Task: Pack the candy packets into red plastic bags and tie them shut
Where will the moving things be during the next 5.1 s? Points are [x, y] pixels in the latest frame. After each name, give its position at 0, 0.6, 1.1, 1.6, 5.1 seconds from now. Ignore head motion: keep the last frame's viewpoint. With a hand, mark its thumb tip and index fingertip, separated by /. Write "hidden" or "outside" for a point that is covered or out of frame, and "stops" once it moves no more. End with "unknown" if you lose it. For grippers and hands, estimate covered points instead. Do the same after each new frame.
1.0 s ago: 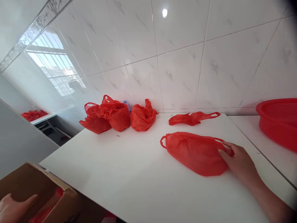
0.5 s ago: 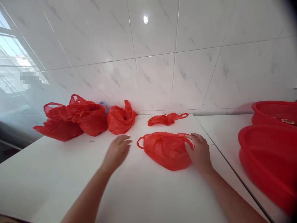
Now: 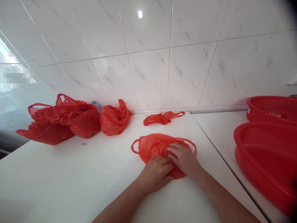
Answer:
bunch of candy packets: hidden outside outside outside [166, 149]
right hand: [172, 153]/[169, 152] [172, 156]/[169, 150] [216, 156]/[213, 145] outside/[291, 211] [171, 154]/[160, 144]

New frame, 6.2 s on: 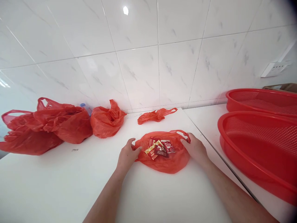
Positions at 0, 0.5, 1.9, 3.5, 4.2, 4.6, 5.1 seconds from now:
red plastic bag: [162, 153] [161, 153] [160, 146] [163, 141] [167, 141] [168, 137] [173, 147]
left hand: [140, 146]/[136, 140] [138, 142]/[135, 138] [138, 140]/[138, 143] [149, 135]/[147, 127] [147, 137]/[148, 130] [147, 137]/[147, 130] [148, 136]/[153, 133]
right hand: [183, 139]/[184, 137] [182, 140]/[185, 143] [184, 135]/[184, 137] [176, 145]/[173, 136] [192, 134]/[189, 130] [198, 130]/[194, 122] [199, 127]/[191, 128]

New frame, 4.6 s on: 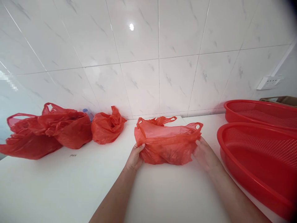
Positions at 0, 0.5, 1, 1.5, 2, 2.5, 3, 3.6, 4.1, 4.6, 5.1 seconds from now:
red plastic bag: [167, 146] [172, 156] [165, 153] [169, 155] [170, 165] [168, 164] [169, 169] [173, 179] [175, 185] stops
left hand: [146, 144]/[147, 138] [147, 143]/[152, 141] [143, 142]/[146, 141] [146, 144]/[150, 142] [149, 145]/[158, 145] [147, 143]/[159, 144] [146, 143]/[149, 153] [161, 152]/[160, 152] [167, 157]/[167, 157] [171, 161]/[164, 143] [160, 148]/[164, 146]
right hand: [197, 140]/[193, 132] [197, 137]/[189, 138] [198, 139]/[196, 139] [201, 140]/[187, 135] [183, 148]/[178, 150] [186, 145]/[187, 156] [180, 148]/[179, 150] [175, 150]/[171, 153] [173, 157]/[164, 152] [171, 152]/[168, 152] [169, 160]/[165, 150]

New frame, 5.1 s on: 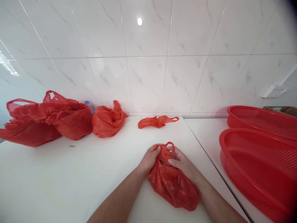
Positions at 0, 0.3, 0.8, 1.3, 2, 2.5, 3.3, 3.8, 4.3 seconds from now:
red plastic bag: [173, 183] [172, 180] [172, 178] [172, 182] [174, 179] [175, 174] [160, 149] [163, 150] [135, 139]
left hand: [161, 146]/[165, 145] [161, 147]/[164, 146] [158, 145]/[161, 145] [165, 149]/[168, 152] [168, 154]/[169, 152] [159, 148]/[161, 148] [134, 138]/[134, 138] [157, 146]/[154, 134] [132, 137]/[130, 133]
right hand: [170, 159]/[166, 149] [169, 158]/[166, 151] [178, 149]/[172, 155] [167, 163]/[167, 155] [174, 156]/[170, 152] [184, 147]/[184, 144] [181, 148]/[183, 147] [176, 150]/[174, 145] [175, 150]/[172, 147]

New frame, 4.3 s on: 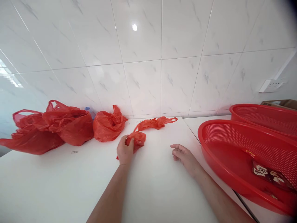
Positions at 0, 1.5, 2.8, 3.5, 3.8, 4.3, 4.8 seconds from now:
red plastic bag: [135, 141] [88, 152] stops
red plastic bag: [155, 123] [154, 124] [162, 134] [158, 135] [146, 137] [161, 150] [160, 146]
left hand: [132, 139]/[130, 136] [151, 135]/[149, 131] [166, 153]/[163, 142] [152, 141]/[149, 137] [146, 141]/[146, 144] [154, 142]/[153, 144] [132, 137]/[129, 136]
right hand: [174, 150]/[171, 147] [165, 156]/[162, 156] [168, 152]/[168, 140] [161, 164]/[153, 158] [172, 149]/[172, 141] [170, 153]/[170, 157] [184, 143]/[182, 144]

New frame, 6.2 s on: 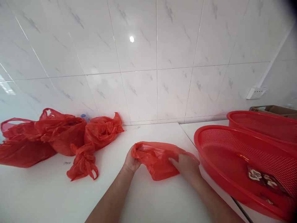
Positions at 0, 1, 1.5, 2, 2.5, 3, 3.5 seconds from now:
red plastic bag: [161, 159] [162, 165] [164, 165] [160, 168] [161, 167] [158, 167] [161, 168]
left hand: [141, 146]/[142, 147] [147, 166]/[153, 157] [156, 168]/[161, 148] unknown
right hand: [172, 157]/[177, 163] [176, 157]/[178, 162] [177, 167]/[176, 169] [175, 165]/[171, 158] [169, 169]/[162, 165] [165, 172]/[161, 166] [162, 176]/[158, 174]

